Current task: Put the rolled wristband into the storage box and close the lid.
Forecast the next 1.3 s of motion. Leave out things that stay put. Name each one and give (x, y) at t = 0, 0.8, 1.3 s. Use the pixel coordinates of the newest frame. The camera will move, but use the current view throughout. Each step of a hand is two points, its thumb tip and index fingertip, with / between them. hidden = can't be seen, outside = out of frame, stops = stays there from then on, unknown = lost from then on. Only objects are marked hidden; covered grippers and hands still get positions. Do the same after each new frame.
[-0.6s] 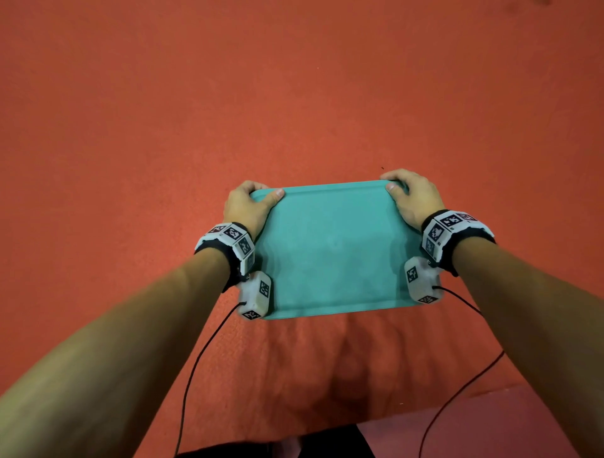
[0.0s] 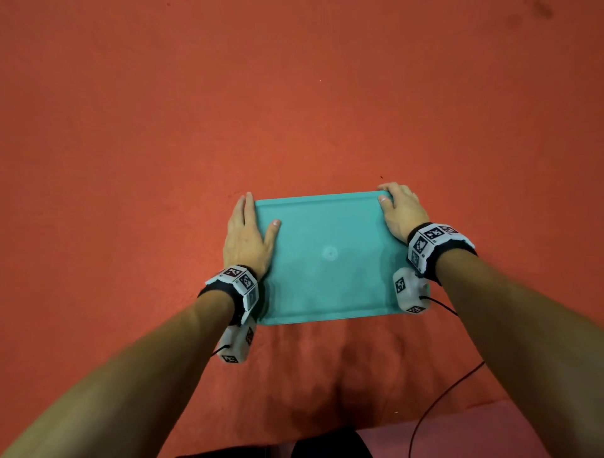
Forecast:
left hand: (274, 220)/(246, 195) (277, 248)/(259, 224) (280, 248)/(260, 223)
right hand: (381, 197)/(384, 185) (352, 250)/(384, 220) (353, 247)/(383, 215)

